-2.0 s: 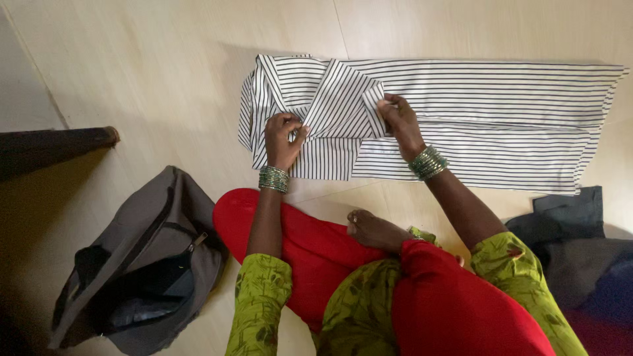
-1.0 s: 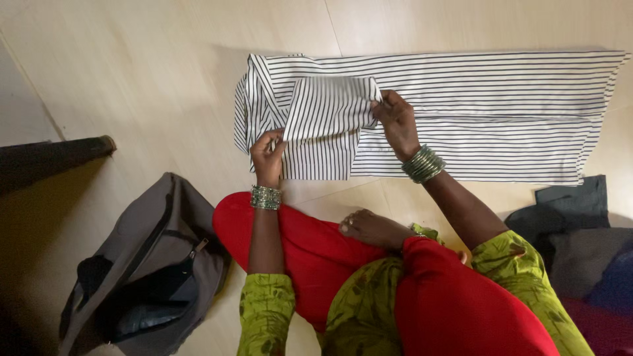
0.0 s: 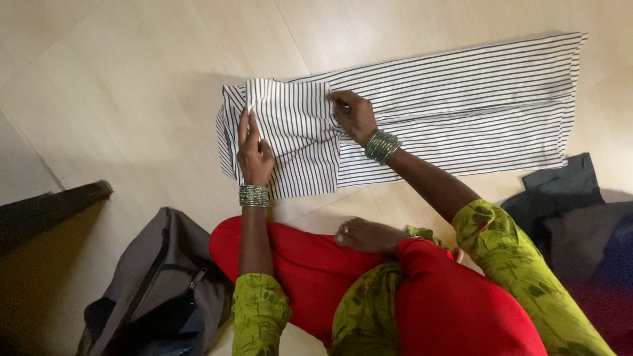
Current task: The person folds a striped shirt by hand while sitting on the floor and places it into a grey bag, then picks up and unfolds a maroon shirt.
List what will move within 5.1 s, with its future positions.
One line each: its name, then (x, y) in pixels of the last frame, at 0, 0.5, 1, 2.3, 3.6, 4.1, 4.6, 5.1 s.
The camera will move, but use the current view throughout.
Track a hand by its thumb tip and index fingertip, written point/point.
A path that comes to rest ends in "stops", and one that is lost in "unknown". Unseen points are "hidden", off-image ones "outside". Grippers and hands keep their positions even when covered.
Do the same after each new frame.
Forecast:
black-and-white striped shirt: (398, 117) (396, 114) (402, 107) (404, 113) (395, 109) (391, 111) (397, 111) (357, 112)
left hand: (258, 142)/(250, 109) (256, 134)/(239, 110) (257, 144)/(248, 122) (328, 130)/(314, 103) (345, 124)/(334, 97) unknown
right hand: (340, 108)/(330, 98) (338, 116)/(340, 101) (346, 128)/(345, 122) (532, 78)/(580, 59) (561, 80)/(596, 75) (560, 91)/(588, 101) (569, 90)/(578, 86) (386, 135)/(396, 126)

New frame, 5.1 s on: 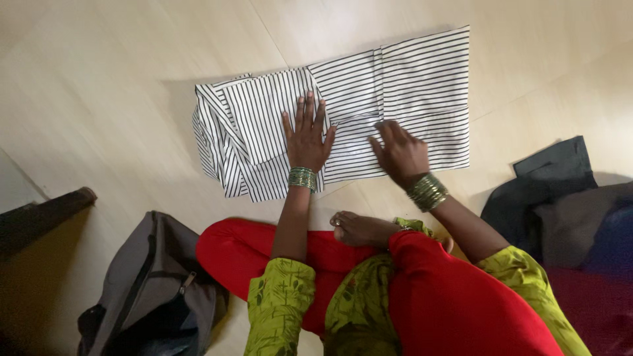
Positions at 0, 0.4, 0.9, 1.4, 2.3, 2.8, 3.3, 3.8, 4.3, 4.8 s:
black-and-white striped shirt: (338, 117) (335, 117) (335, 120) (334, 120) (330, 123) (330, 123) (331, 122) (317, 129) (290, 128) (282, 131)
left hand: (334, 126)/(321, 99) (333, 127)/(321, 100) (332, 128)/(319, 102) (333, 129)/(319, 103) (398, 133)/(383, 98) (401, 130)/(383, 96) (402, 127)/(383, 93) (390, 131)/(372, 99) (307, 172)/(318, 158) (318, 169)/(307, 152)
right hand: (370, 137)/(378, 128) (399, 125)/(421, 86) (393, 124)/(415, 86) (392, 122)/(416, 80) (395, 110)/(393, 81) (413, 66)/(434, 22) (457, 90)/(475, 74) (422, 136)/(430, 88) (305, 173)/(294, 129) (336, 154)/(327, 128)

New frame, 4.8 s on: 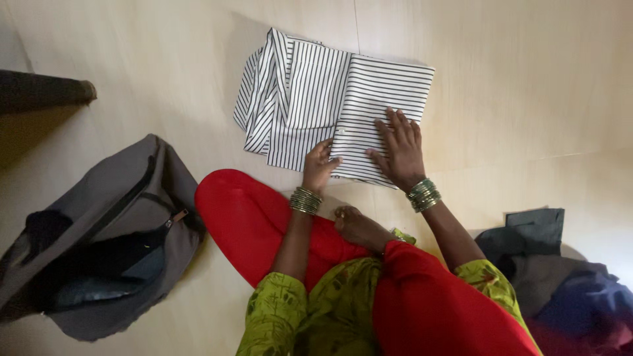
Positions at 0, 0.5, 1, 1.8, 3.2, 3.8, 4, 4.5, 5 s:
left hand: (343, 157)/(337, 138) (327, 154)/(331, 135) (374, 162)/(360, 129) (378, 161)/(365, 130) (282, 113)/(265, 110) (345, 133)/(324, 106) (347, 134)/(328, 108) (349, 129)/(328, 103) (354, 145)/(331, 112)
right hand: (373, 148)/(380, 121) (364, 150)/(377, 117) (367, 147)/(381, 118) (404, 142)/(408, 116) (360, 156)/(377, 132) (328, 134)/(328, 104) (327, 115)/(329, 83) (336, 112)/(349, 77) (331, 125)/(340, 95)

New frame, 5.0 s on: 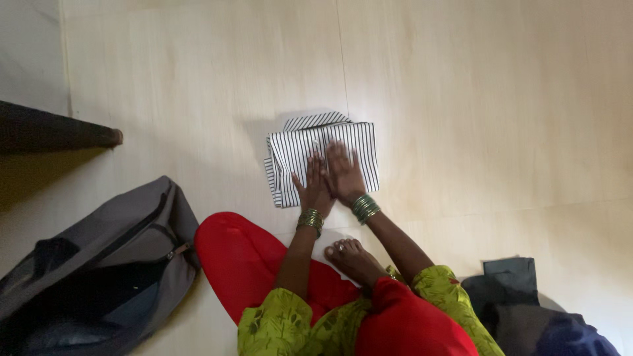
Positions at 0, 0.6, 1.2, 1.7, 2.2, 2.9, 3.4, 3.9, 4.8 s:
left hand: (344, 189)/(322, 159) (349, 198)/(318, 160) (311, 160)/(294, 136) (317, 158)/(294, 133) stops
right hand: (323, 171)/(331, 144) (334, 162)/(347, 136) (327, 159)/(341, 132) stops

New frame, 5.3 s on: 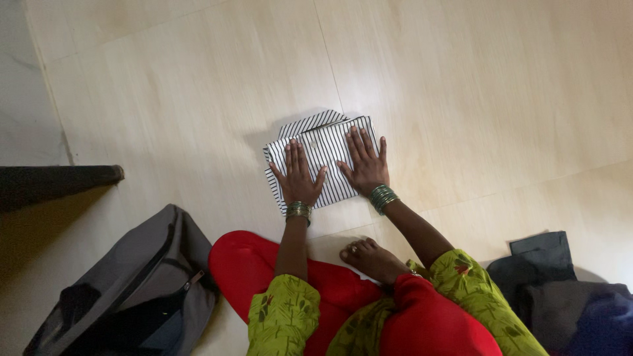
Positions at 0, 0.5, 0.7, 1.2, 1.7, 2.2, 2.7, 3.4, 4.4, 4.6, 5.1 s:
black-and-white striped shirt: (321, 160) (318, 159) (311, 160) (319, 153) (320, 167) (374, 132) (346, 142) (337, 140) (346, 135) (344, 132) (353, 132)
left hand: (324, 167)/(297, 144) (320, 167)/(293, 146) (299, 177)/(270, 162) (284, 183)/(258, 172) (287, 182)/(279, 174) (342, 142)/(347, 133) (296, 173)/(303, 174) (344, 164)/(340, 159) (349, 144)/(354, 129) (348, 144)/(347, 127) (351, 142)/(347, 136)
right hand: (338, 162)/(349, 133) (338, 163)/(348, 133) (340, 166)/(356, 136) (356, 149)/(378, 127) (350, 168)/(355, 169) (352, 191)/(345, 171) (319, 191)/(312, 176) (371, 149)/(365, 142) (361, 152)/(365, 146) (357, 159)/(356, 148) (359, 161)/(360, 141)

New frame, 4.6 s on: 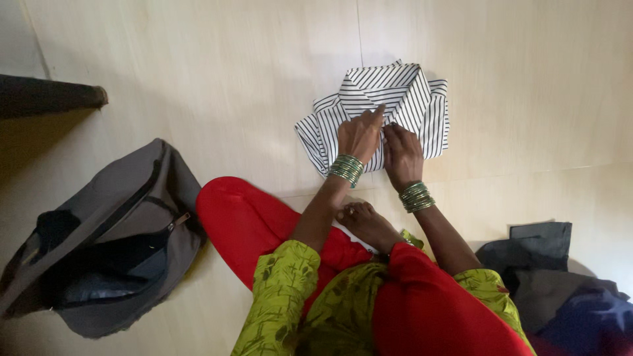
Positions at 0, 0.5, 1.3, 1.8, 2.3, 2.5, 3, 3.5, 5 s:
black-and-white striped shirt: (378, 109) (387, 111) (380, 115) (379, 116) (379, 162) (353, 167) (186, 221) (153, 235) (159, 218)
left hand: (379, 123)/(382, 103) (383, 121)/(381, 113) (354, 138)/(345, 129) (352, 133)/(333, 130) (331, 199)/(325, 174) (277, 238)/(273, 206) (118, 330)/(110, 318) (61, 291)/(63, 289) (181, 191)/(102, 207)
right hand: (386, 141)/(388, 129) (388, 143)/(394, 122) (416, 125)/(425, 121) (402, 121)/(415, 114) (383, 194)/(374, 184) (368, 195)/(361, 179) (123, 311)/(150, 302) (101, 267)/(113, 260) (329, 128)/(318, 37)

